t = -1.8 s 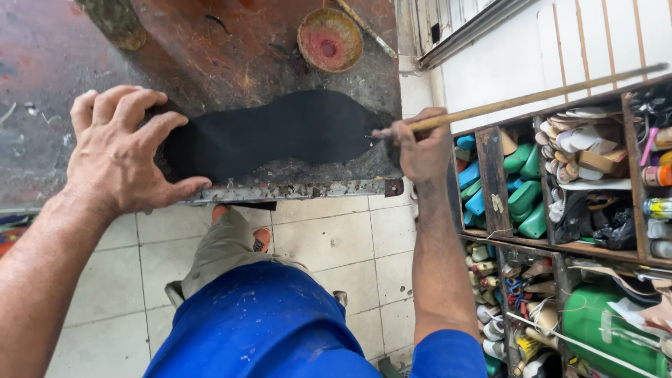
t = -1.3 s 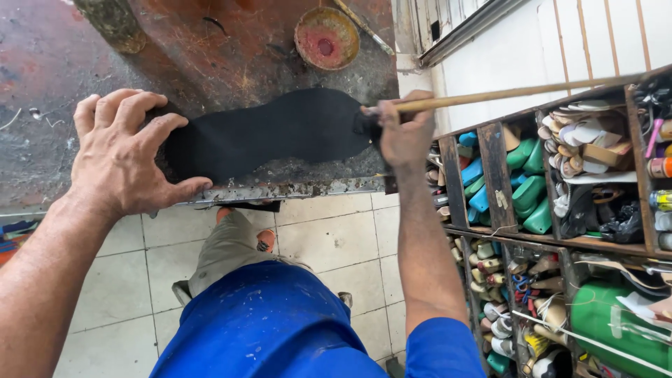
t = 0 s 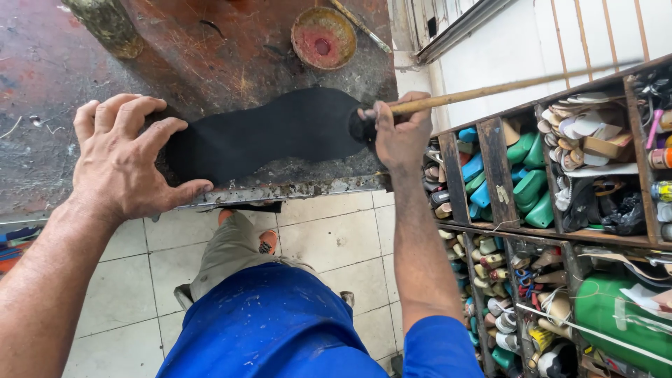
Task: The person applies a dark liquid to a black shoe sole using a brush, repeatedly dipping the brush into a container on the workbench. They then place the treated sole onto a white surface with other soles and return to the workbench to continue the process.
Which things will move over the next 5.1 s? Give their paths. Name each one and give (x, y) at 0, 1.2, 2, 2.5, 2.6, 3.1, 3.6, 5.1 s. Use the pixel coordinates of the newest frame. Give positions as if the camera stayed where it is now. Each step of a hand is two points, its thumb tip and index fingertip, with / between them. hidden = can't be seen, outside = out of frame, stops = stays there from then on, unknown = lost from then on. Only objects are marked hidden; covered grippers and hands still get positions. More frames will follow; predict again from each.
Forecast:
long wooden-handled brush: (502, 87) (517, 120) (495, 22) outside outside (476, 106) (499, 100) (498, 158)
right hand: (380, 102)/(395, 104) (391, 134)/(408, 131) (358, 38)/(364, 40) (333, 11)/(346, 17) (342, 13)/(354, 19) (369, 103)/(378, 109) (394, 109)/(401, 115) (381, 140)/(392, 148)

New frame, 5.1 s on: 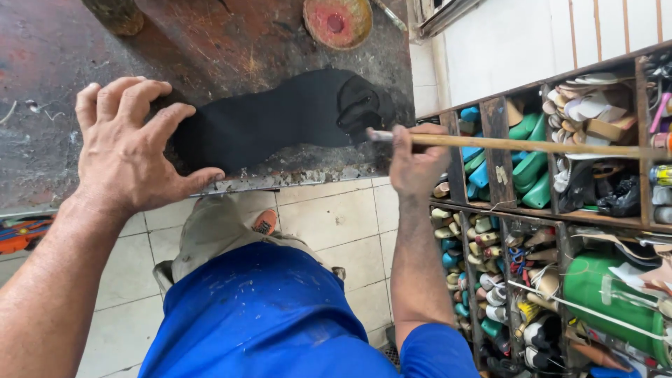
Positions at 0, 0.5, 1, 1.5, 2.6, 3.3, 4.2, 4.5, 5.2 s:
long wooden-handled brush: (522, 145) (482, 102) (512, 76) (529, 94) (503, 153) outside (453, 87) (426, 76) (430, 61)
left hand: (221, 178)/(188, 110) (214, 167)/(181, 107) (212, 168)/(179, 105) (216, 167)/(183, 104) (218, 167)/(182, 105) (212, 174)/(184, 109) (205, 173)/(184, 107) stops
right hand: (400, 123)/(410, 132) (371, 93)/(383, 102) (392, 60)/(405, 75) (409, 83)/(420, 90) (391, 130)/(391, 138) outside/(370, 5) (329, 84)/(346, 87) (314, 74)/(331, 83) (332, 91)/(343, 93)

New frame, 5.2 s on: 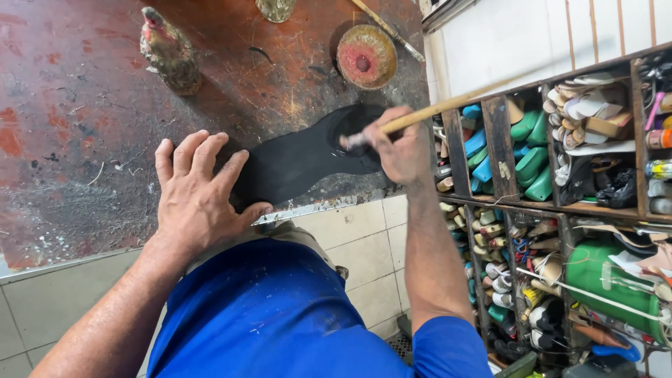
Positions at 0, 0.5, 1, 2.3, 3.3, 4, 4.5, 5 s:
long wooden-handled brush: (457, 102) (504, 144) (506, 194) (529, 113) (450, 89) outside (529, 49) (445, 127)
right hand: (367, 128)/(377, 129) (390, 150)/(400, 154) (398, 168)/(405, 175) (419, 103)/(430, 115) (349, 130)/(356, 135) (375, 46)/(388, 47) (398, 36)/(411, 45) (336, 135)/(350, 134)

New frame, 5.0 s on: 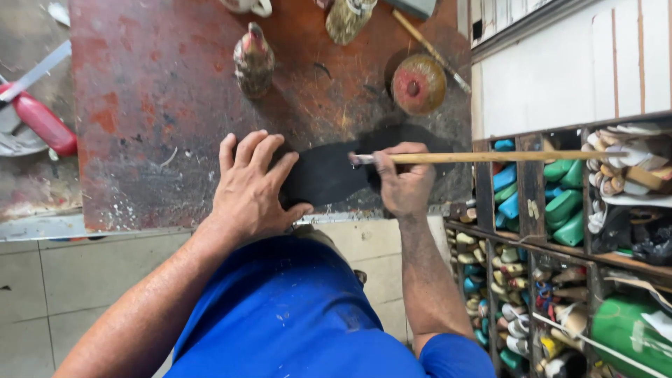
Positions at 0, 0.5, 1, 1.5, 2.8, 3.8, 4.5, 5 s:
long wooden-handled brush: (488, 156) (518, 139) (470, 113) (517, 192) (481, 248) (561, 116) (572, 143) (482, 161)
right hand: (380, 151)/(394, 152) (403, 129)/(413, 138) (367, 161)/(377, 161) (389, 175)/(403, 179) (393, 178)/(398, 182) (443, 93)/(451, 98) (453, 101)/(456, 113) (373, 153)/(385, 158)

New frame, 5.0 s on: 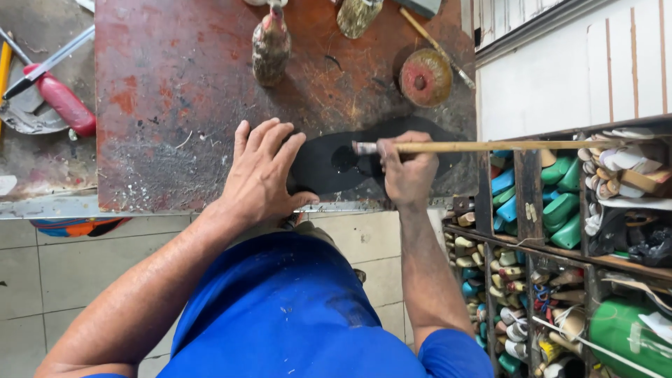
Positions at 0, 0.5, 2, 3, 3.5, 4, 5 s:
long wooden-handled brush: (488, 146) (470, 139) (473, 135) (512, 120) (470, 105) (526, 156) (511, 214)
left hand: (311, 203)/(302, 136) (256, 135)/(243, 101) (258, 125)/(229, 94) stops
right hand: (382, 139)/(394, 145) (351, 145)/(366, 147) (361, 135)/(370, 139) (396, 130)/(407, 134) (387, 154)/(397, 150) (411, 166)/(423, 165) (412, 171)/(417, 171)

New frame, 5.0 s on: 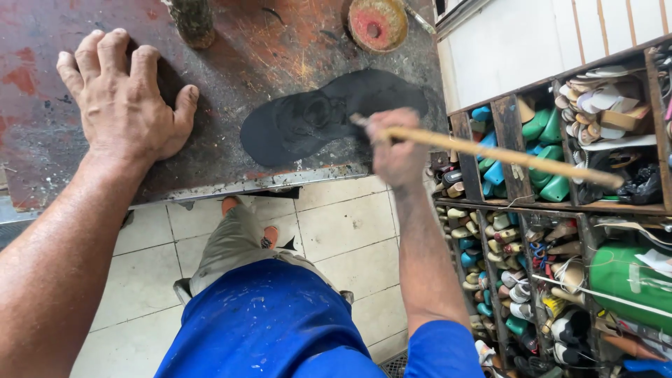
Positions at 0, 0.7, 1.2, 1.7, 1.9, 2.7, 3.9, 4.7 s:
long wooden-handled brush: (486, 151) outside outside (510, 70) (497, 68) (500, 64) (474, 64) outside
left hand: (193, 94)/(152, 63) (186, 93)/(144, 62) (183, 92)/(146, 57) (254, 151)/(241, 101) (263, 170)/(258, 111) (262, 165)/(257, 114) (262, 164)/(255, 122) (265, 166)/(253, 126)
right hand: (374, 123)/(380, 123) (386, 12)/(392, 14) outside (410, 65)/(416, 78) (392, 58)/(404, 65) (395, 69)/(412, 73) (348, 57)/(361, 64) (381, 3)/(396, 10)

